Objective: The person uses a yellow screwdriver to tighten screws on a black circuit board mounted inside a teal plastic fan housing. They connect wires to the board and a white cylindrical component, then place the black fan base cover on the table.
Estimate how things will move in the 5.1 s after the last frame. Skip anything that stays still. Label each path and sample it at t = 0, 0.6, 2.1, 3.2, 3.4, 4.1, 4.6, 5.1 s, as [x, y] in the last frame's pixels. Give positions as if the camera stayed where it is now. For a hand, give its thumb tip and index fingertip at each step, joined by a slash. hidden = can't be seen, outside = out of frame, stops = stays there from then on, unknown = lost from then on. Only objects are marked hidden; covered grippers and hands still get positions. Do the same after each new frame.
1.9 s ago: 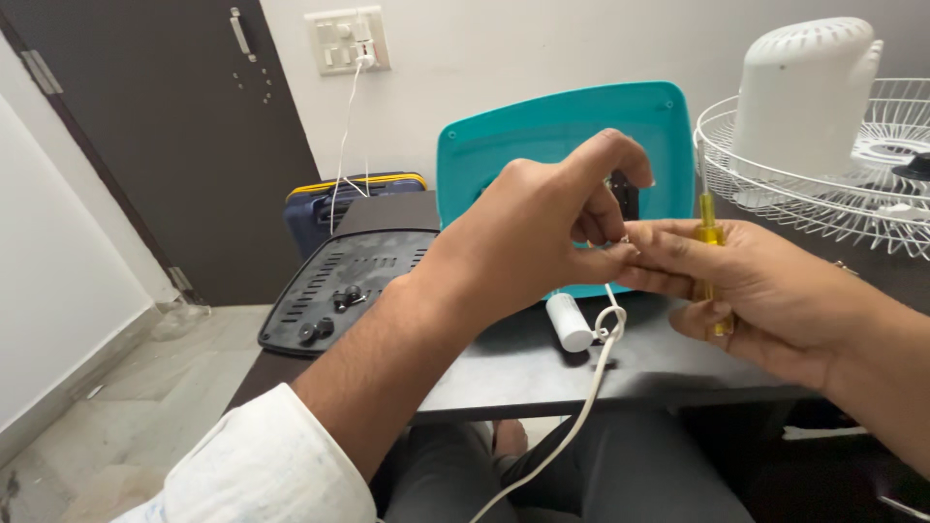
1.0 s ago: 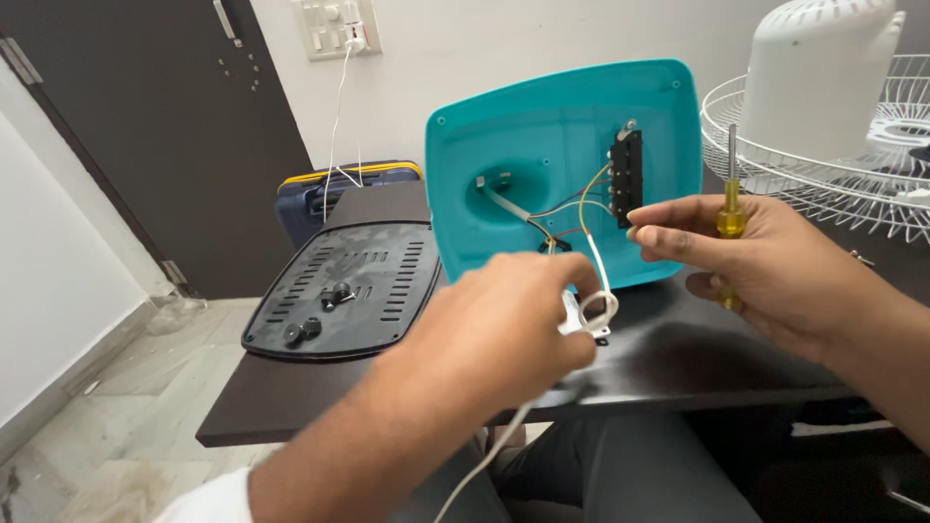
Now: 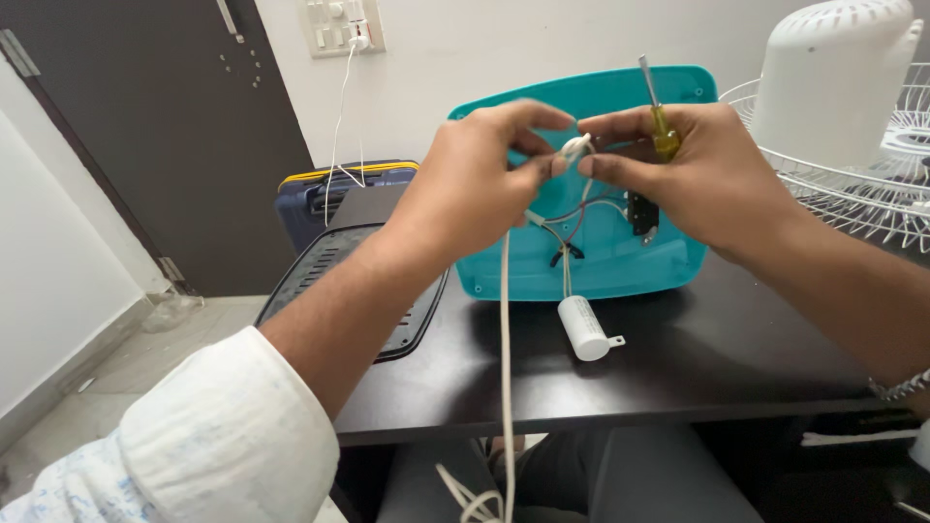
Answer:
yellow screwdriver: [666, 139] [649, 144] [620, 166] [624, 167] [619, 174] stops
white power cord: [506, 341] [508, 344] [309, 281] [399, 213] [411, 203] [414, 230] [524, 179] [406, 218]
left hand: [554, 167]/[563, 130] [564, 168]/[544, 164] [246, 338]/[260, 338] [360, 188]/[384, 174] [381, 174]/[391, 135] [408, 195]/[408, 169] [534, 310]/[544, 271] [613, 360]/[606, 305]
right hand: [589, 169]/[581, 135] [596, 165]/[594, 148] [580, 172]/[580, 159] stops

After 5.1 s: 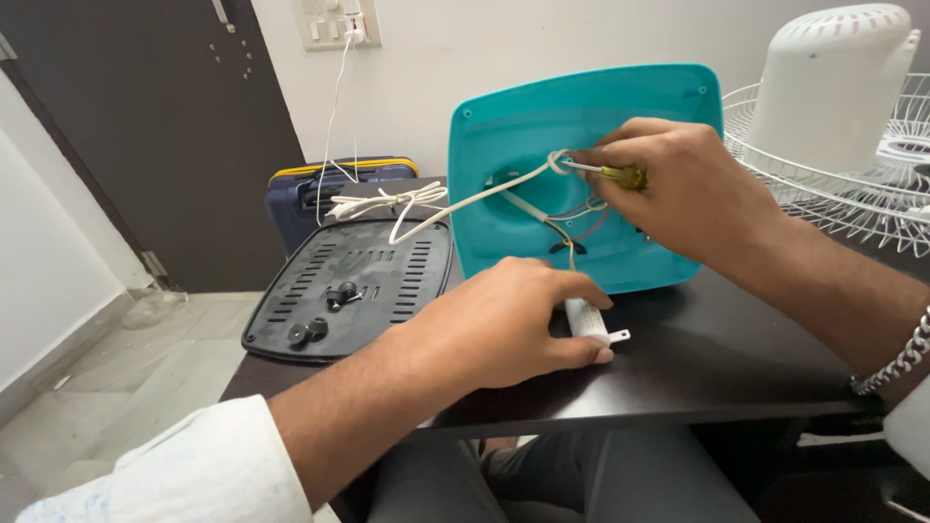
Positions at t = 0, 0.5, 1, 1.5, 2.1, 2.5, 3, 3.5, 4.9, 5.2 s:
yellow screwdriver: [625, 176] [629, 175] [629, 171] [652, 141] [625, 155] [633, 150] [639, 146] [633, 152] [634, 162] [636, 161]
white power cord: [403, 218] [404, 205] [377, 203] stops
white cylindrical capacitor: [587, 323] [532, 194] [535, 168] [539, 154] [527, 158] [534, 157] stops
left hand: [613, 363]/[605, 307] [567, 175]/[554, 236] [561, 173]/[526, 150] [559, 163]/[536, 135] [536, 163]/[523, 136] [536, 165]/[529, 143] [543, 172]/[539, 146] stops
right hand: [591, 178]/[580, 160] [592, 175]/[582, 155] [598, 173]/[590, 156] [605, 138]/[595, 122] [583, 164]/[585, 156] [586, 165]/[577, 160] [586, 158]/[580, 154] stops

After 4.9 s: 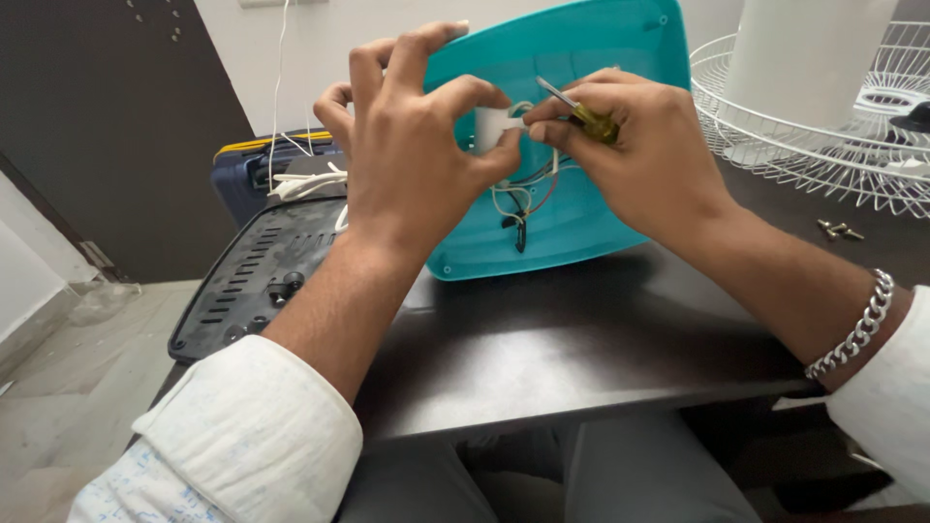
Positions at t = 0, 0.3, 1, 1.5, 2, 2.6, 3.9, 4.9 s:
yellow screwdriver: [596, 123] [598, 123] [602, 113] [594, 111] [596, 104] [606, 95] [603, 128] [642, 89]
left hand: [503, 136]/[492, 115] [502, 138]/[494, 115] [503, 140]/[492, 117] [499, 136]/[485, 114] [509, 129]/[489, 109] [522, 136]/[505, 119] stops
right hand: [539, 130]/[537, 118] [543, 125]/[540, 115] [540, 122]/[540, 106] [529, 120]/[537, 108] [528, 122]/[539, 103] [526, 120]/[544, 103] [602, 157]/[596, 91] [638, 102]/[654, 46]

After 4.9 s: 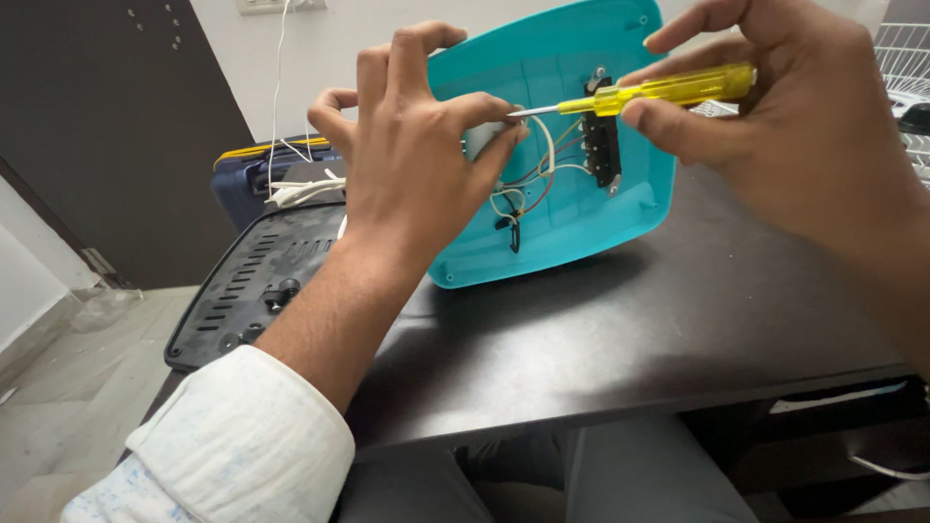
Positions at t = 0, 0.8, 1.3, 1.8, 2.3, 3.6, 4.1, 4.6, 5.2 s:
yellow screwdriver: [639, 96] [638, 108] [615, 121] [618, 122] [611, 127] [571, 96] [558, 107] [560, 120] [550, 123]
right hand: [635, 108]/[650, 53] [613, 121]/[636, 81] [585, 134]/[606, 100] [574, 129]/[610, 103] [576, 147]/[597, 110] [561, 112]/[561, 59] [581, 91]/[576, 60] [582, 134]/[589, 123] [565, 147]/[576, 119]

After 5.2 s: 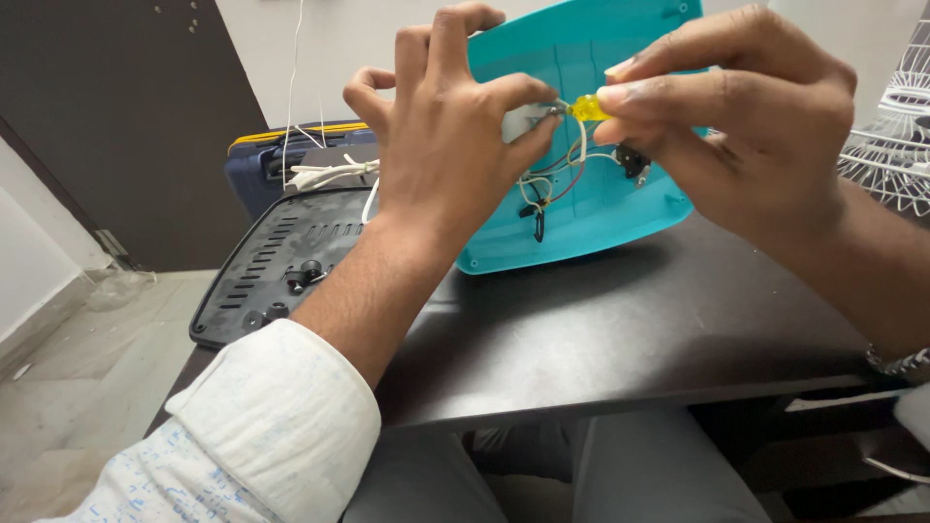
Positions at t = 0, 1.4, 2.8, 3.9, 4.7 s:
yellow screwdriver: [589, 109] [642, 120] hidden [589, 112] [632, 82]
white cylindrical capacitor: [519, 123] [518, 143] hidden hidden [529, 123]
left hand: [553, 126]/[539, 109] [532, 112]/[521, 12] [566, 112]/[556, 110] [552, 124]/[558, 119] [562, 120]/[550, 93]
right hand: [602, 135]/[617, 105] [659, 131]/[642, 98] [573, 98]/[603, 126] [607, 164]/[608, 132] [655, 80]/[642, 54]

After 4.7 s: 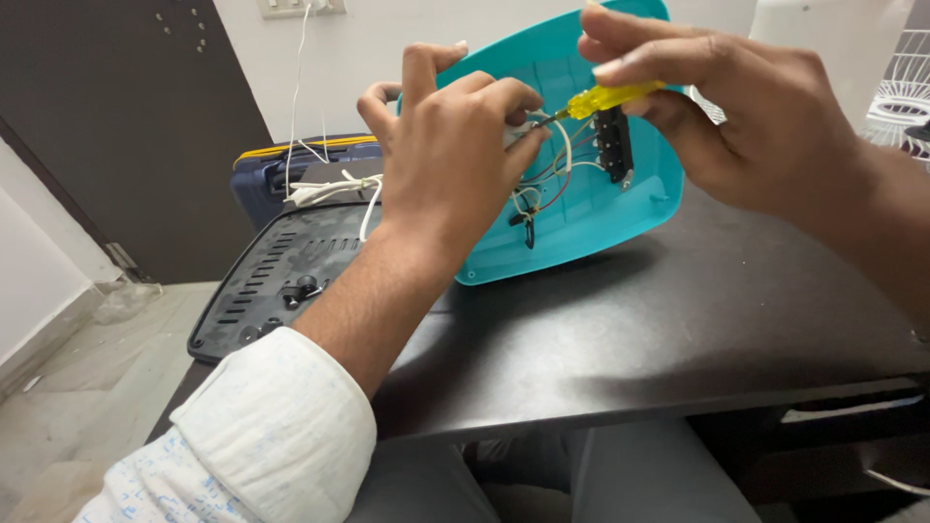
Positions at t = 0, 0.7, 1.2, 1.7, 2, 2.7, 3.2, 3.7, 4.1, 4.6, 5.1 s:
yellow screwdriver: [603, 97] [568, 124] [588, 122] [591, 126] [621, 108] [665, 176] [670, 150] [644, 142] [638, 134] [624, 131] [625, 138]
left hand: [544, 133]/[533, 107] [546, 139]/[543, 126] [541, 139]/[541, 127] [538, 127]/[541, 114] [536, 137]/[535, 110] [534, 132]/[528, 120] [521, 136]/[515, 119] [523, 132]/[523, 123] [538, 139]/[527, 123] stops
right hand: [625, 95]/[611, 72] [602, 136]/[597, 135] [622, 135]/[633, 110] [589, 160]/[617, 107] [622, 137]/[674, 92] [663, 199]/[652, 160] [633, 155]/[668, 125] [601, 152]/[635, 125] [609, 151]/[604, 123] [594, 150]/[589, 124] [593, 152]/[597, 120]

